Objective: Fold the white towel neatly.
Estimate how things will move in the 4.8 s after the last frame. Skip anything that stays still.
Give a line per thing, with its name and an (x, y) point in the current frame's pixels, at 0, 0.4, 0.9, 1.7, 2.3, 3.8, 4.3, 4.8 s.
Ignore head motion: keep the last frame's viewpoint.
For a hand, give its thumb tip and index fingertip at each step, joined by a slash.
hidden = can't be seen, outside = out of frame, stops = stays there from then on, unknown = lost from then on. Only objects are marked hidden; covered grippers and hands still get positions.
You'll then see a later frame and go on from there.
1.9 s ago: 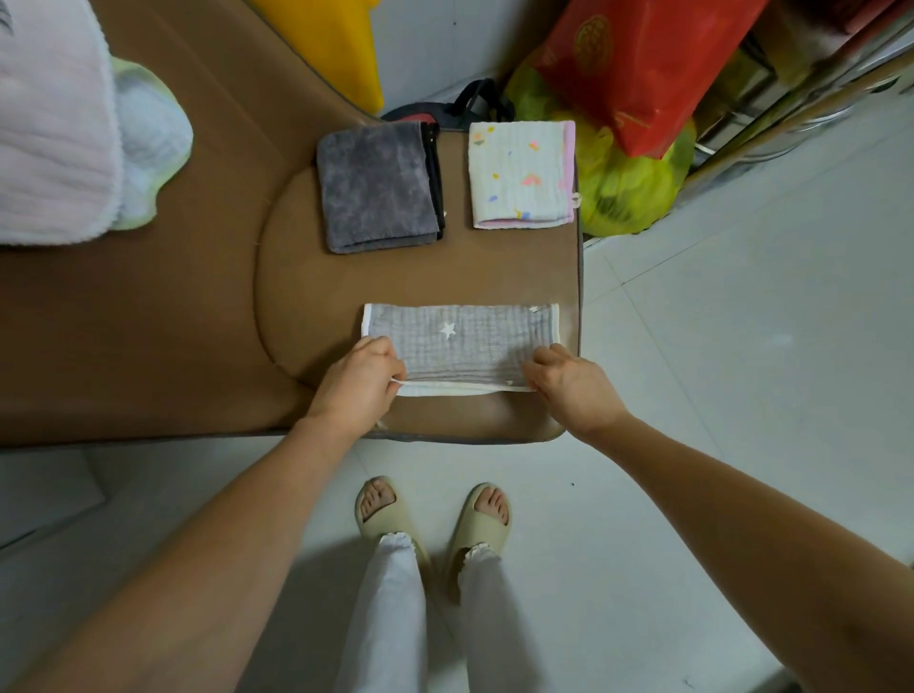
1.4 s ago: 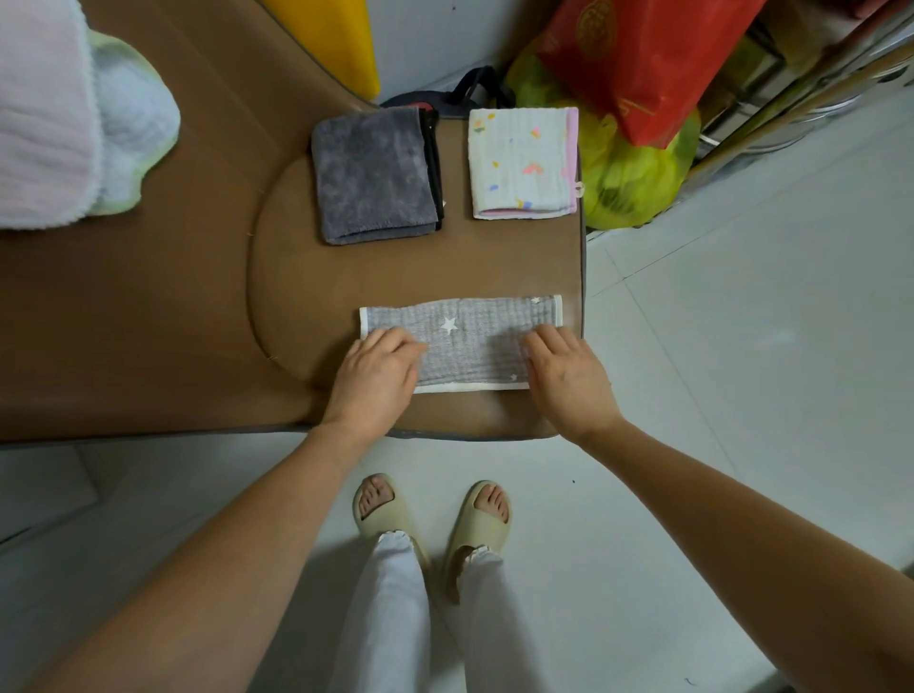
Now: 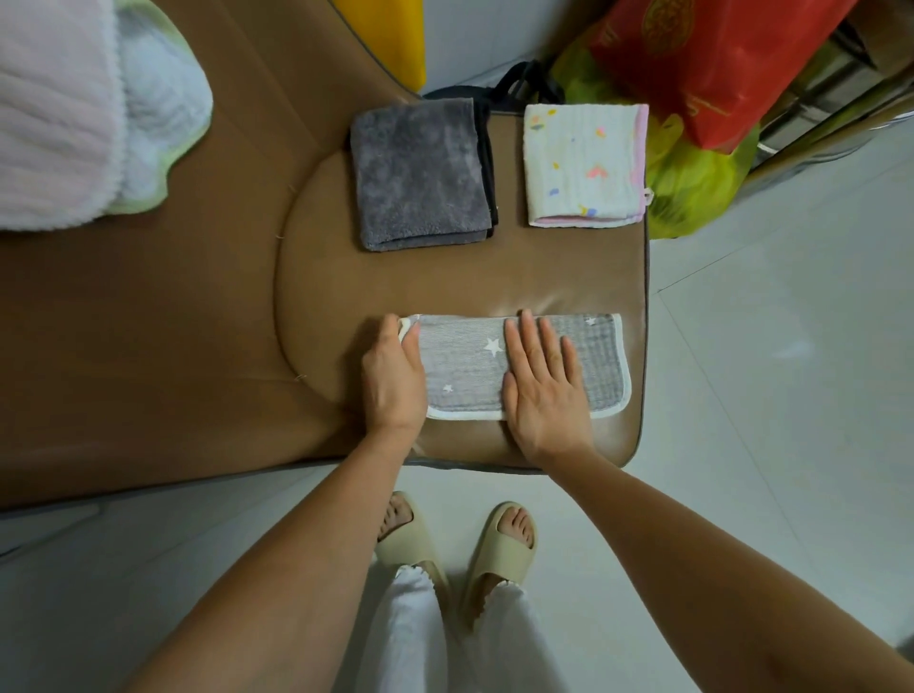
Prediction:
grey star-patterned towel with white trim: (497, 367) (551, 365) (591, 365) (596, 361) (593, 381) (579, 306) (557, 208) (606, 163)
left hand: (408, 322)/(405, 343) (504, 337)/(499, 345) (595, 346)/(595, 330) (585, 354)/(606, 328) (563, 354)/(554, 354) (532, 243)/(514, 276) (534, 152)/(584, 190) (561, 119)/(572, 126)
right hand: (512, 372)/(516, 325) (607, 329)/(624, 315) (605, 318)/(612, 333) (622, 322)/(618, 331) (613, 319)/(606, 323) (657, 254)/(639, 259) (560, 215)/(540, 216) (642, 133)/(626, 138)

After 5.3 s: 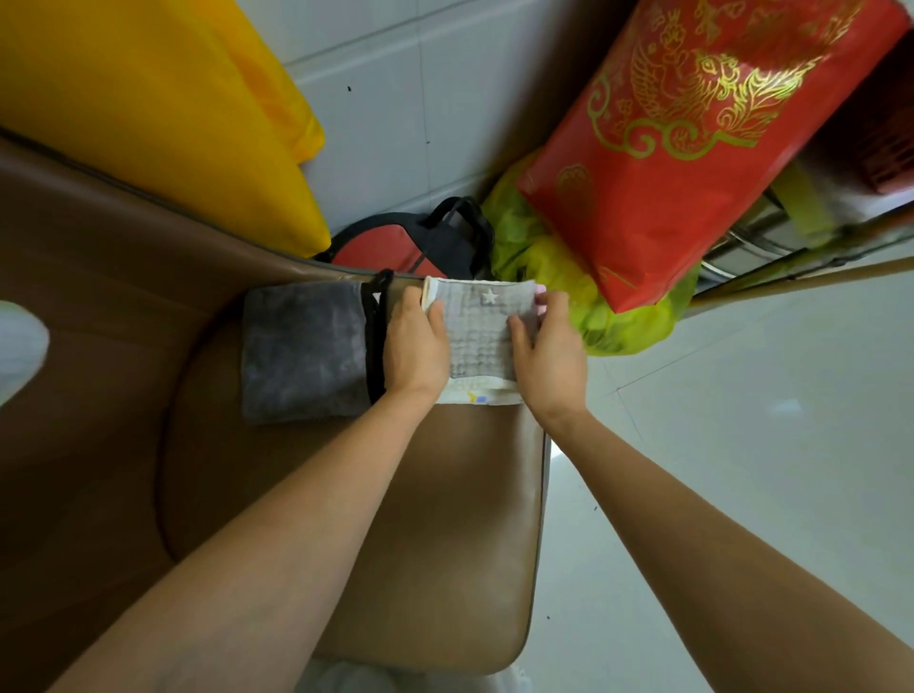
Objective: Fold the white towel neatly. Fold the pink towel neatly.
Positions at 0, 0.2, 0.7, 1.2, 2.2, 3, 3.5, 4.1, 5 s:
pink towel: outside outside outside outside outside (237, 433) (413, 597) (411, 490) (427, 500)
left hand: (434, 300)/(428, 299) (462, 324)/(447, 278) (435, 339)/(425, 317) unknown
right hand: (521, 316)/(536, 299) (498, 332)/(504, 287) (508, 337)/(506, 304) unknown

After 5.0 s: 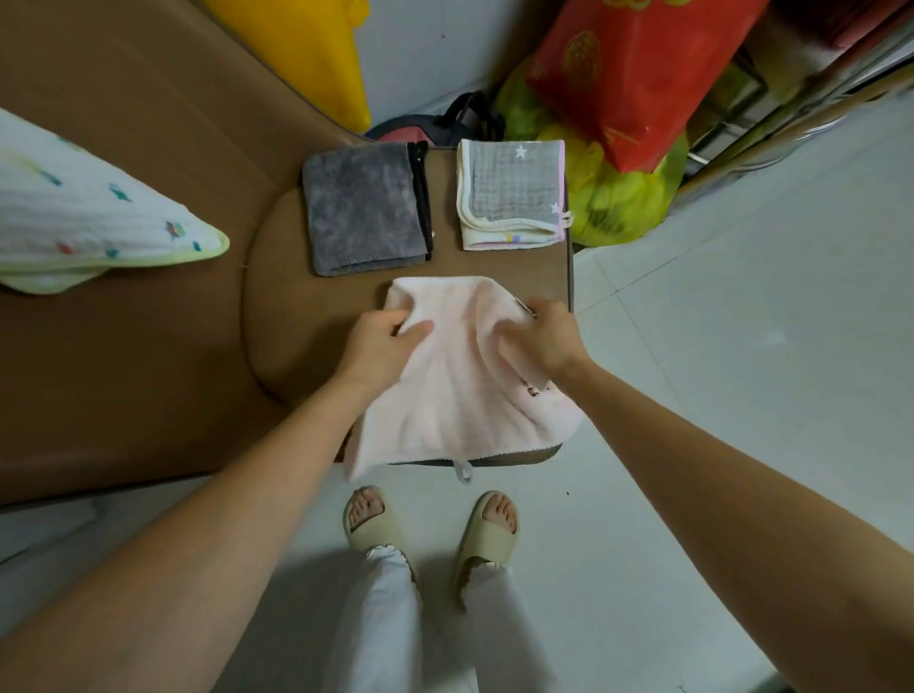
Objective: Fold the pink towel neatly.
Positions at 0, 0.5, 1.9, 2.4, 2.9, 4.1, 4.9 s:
pink towel: (460, 379) (459, 391) (484, 352) (502, 343) (627, 282) (488, 278) (473, 374)
left hand: (427, 321)/(408, 350) (459, 355)/(466, 358) (428, 288)/(402, 282) (480, 251)/(448, 259) (515, 142)/(464, 141) (392, 322)/(399, 321) (427, 386)/(421, 401)
right hand: (506, 324)/(517, 333) (476, 371)/(475, 363) (543, 318)/(548, 313) (604, 333)/(581, 322) (833, 228)/(840, 245) (625, 331)/(593, 315) (522, 411)/(510, 391)

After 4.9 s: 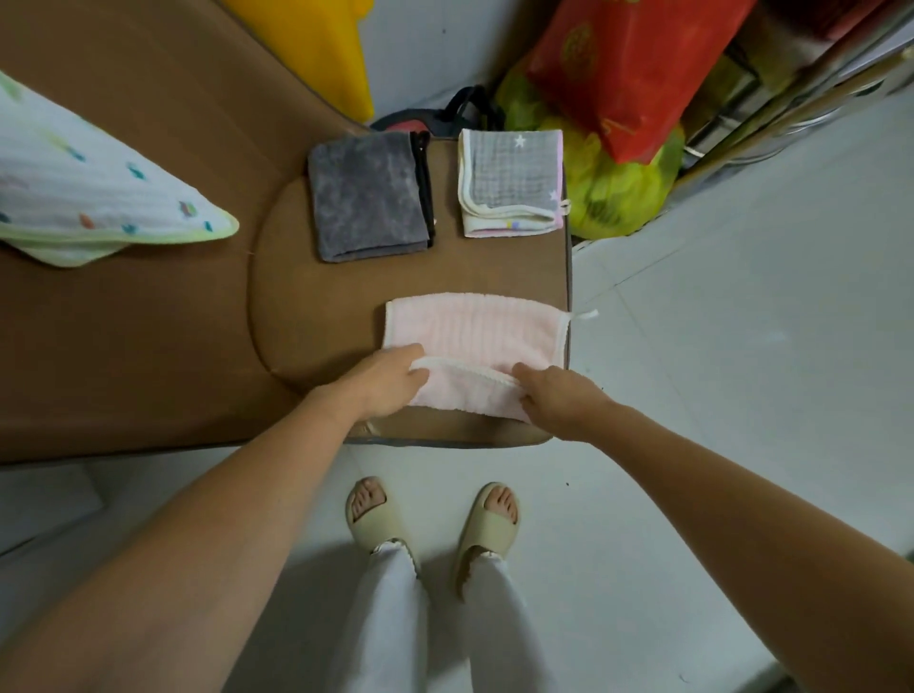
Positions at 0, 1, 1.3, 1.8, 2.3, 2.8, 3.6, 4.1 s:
pink towel: (474, 354) (461, 327) (459, 326) (460, 319) (470, 320) (476, 318) (391, 321) (398, 319)
left hand: (429, 366)/(423, 380) (408, 288)/(392, 278) (407, 286)/(389, 284) (443, 311)/(441, 277) (453, 315)/(447, 275) (475, 328)/(475, 284) (338, 261)/(392, 299) (381, 286)/(387, 297)
right hand: (521, 390)/(510, 372) (517, 290)/(526, 289) (514, 282)/(525, 308) (474, 315)/(480, 280) (526, 305)/(554, 285) (518, 290)/(537, 287) (389, 314)/(383, 296) (413, 326)/(403, 299)

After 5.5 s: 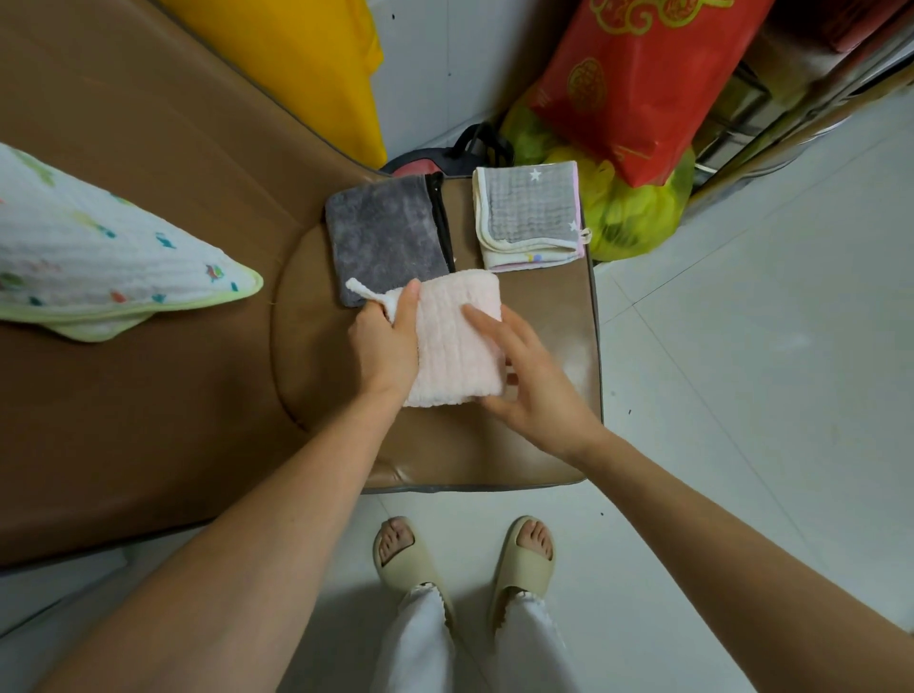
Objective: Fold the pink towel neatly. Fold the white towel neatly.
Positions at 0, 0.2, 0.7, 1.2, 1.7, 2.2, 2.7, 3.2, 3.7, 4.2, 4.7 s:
pink towel: (450, 339) (446, 337) (438, 342) (465, 332) (505, 332) (536, 307) (550, 201) (532, 200) (525, 199) (533, 219) (533, 219)
white printed towel with green trim: (93, 254) (93, 254) (93, 254) (93, 254) (93, 254) (93, 254) (93, 254) (93, 254) (93, 254) (93, 254) outside
left hand: (410, 280)/(413, 317) (403, 286)/(408, 330) (392, 290)/(402, 317) (432, 278)/(426, 297) (472, 273)/(468, 301) (545, 264)/(543, 262) (532, 220)/(519, 228) (505, 215)/(502, 214) (502, 215)/(491, 215) (204, 102)/(229, 95) outside
right hand: (468, 394)/(470, 308) (481, 377)/(463, 316) (491, 385)/(453, 327) (454, 307)/(466, 307) (525, 290)/(523, 294) (549, 263)/(566, 201) (595, 212)/(607, 201) (565, 228)/(598, 195) (553, 209)/(548, 168) (366, 116)/(357, 116) outside

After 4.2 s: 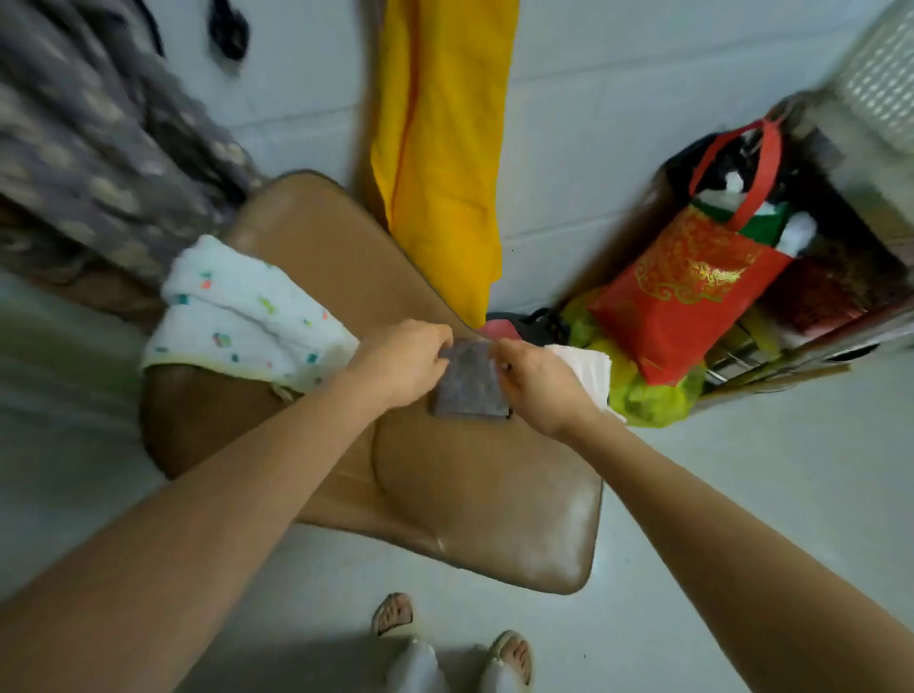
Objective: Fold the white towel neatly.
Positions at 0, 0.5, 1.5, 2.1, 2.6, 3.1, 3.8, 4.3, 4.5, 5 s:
white printed towel with green trim: (240, 317) (235, 309) (486, 511) (536, 484) (570, 480) (545, 545) (504, 562) (505, 572) (494, 610) (479, 528)
left hand: (445, 351)/(450, 343) (150, 379)/(153, 345) (359, 366)/(310, 397) (358, 349)/(335, 372) (521, 457)/(538, 440) (615, 501)/(622, 464) (527, 488)/(565, 425) (541, 473)/(594, 468) (563, 500)/(581, 487) (536, 438)/(556, 405)
right hand: (502, 364)/(496, 358) (207, 375)/(212, 347) (624, 511)/(694, 556) (727, 475)/(763, 538) (680, 431)/(653, 435) (601, 434)/(597, 428) (560, 499)/(579, 513) (582, 494)/(605, 504) (571, 500)/(566, 479) (574, 483)/(581, 491)

